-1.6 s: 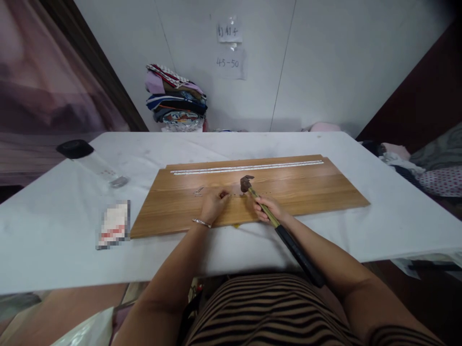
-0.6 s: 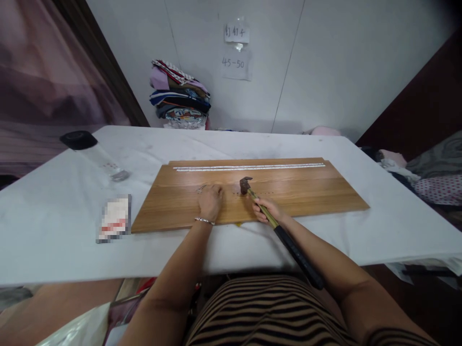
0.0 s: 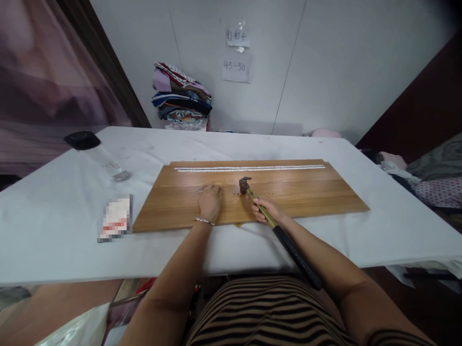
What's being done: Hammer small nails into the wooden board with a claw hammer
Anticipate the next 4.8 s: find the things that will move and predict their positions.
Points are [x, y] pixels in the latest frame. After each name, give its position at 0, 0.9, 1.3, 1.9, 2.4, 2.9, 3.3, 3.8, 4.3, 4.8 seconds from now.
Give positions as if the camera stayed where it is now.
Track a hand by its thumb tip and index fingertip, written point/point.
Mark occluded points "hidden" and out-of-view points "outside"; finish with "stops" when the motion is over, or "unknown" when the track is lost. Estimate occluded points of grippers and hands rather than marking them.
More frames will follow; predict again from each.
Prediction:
left hand: [220, 191]/[222, 192] [227, 201]/[229, 202] stops

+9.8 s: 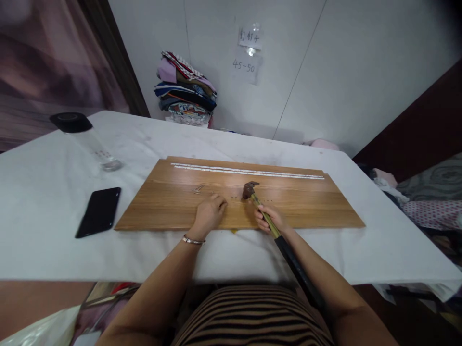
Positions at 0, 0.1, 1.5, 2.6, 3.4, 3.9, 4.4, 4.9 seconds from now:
left hand: [224, 204]/[225, 207] [224, 204]/[225, 206] [207, 194]/[209, 193] [210, 192]/[210, 194] [213, 196]/[214, 197] [214, 197]/[217, 199] [218, 197]/[219, 198] [221, 197]/[221, 196]

